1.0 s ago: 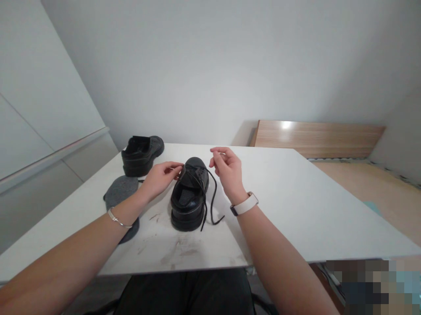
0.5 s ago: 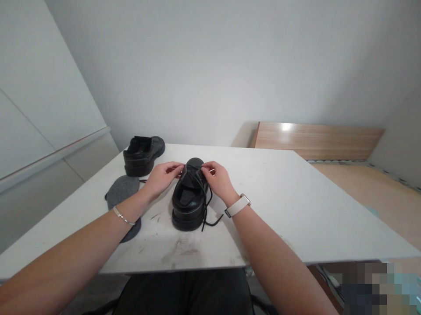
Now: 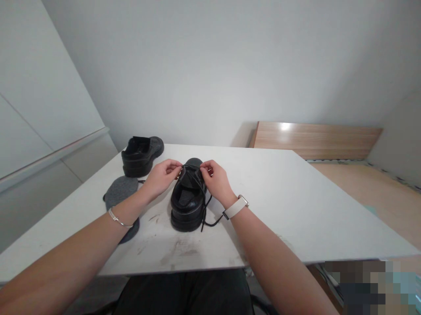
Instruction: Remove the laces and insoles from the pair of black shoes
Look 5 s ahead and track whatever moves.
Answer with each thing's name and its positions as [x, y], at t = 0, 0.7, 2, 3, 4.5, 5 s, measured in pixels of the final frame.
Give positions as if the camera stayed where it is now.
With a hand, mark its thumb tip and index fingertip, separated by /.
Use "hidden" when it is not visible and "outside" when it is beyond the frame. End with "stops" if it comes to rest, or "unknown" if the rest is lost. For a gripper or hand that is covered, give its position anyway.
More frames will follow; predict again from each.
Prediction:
black shoelace: [203, 189] [198, 179] [203, 210] [205, 204] hidden [130, 214]
left hand: [185, 167]/[183, 168] [175, 166]/[179, 161] [175, 166]/[183, 167] [195, 163]/[191, 162] unknown
right hand: [202, 169]/[200, 168] [204, 171]/[199, 168] [204, 171]/[199, 168] [198, 165]/[196, 167] [217, 147]/[201, 148] [192, 175]/[183, 161]

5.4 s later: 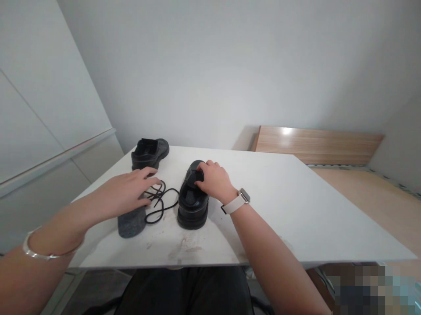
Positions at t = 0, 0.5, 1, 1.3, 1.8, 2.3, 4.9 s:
black leather shoe: [193, 197] [200, 200] [225, 209] [225, 216] [221, 215] [221, 215] [211, 196]
left hand: [152, 198]/[160, 187] [197, 196]/[204, 176] [215, 178]/[213, 184] [213, 179]/[211, 182] [215, 173]/[208, 182] [216, 174]/[206, 184] [222, 212]/[207, 208]
right hand: [197, 181]/[198, 171] [213, 178]/[206, 178] [232, 172]/[223, 169] [211, 193]/[208, 198] [218, 206]/[216, 204] [218, 205]/[214, 203] unknown

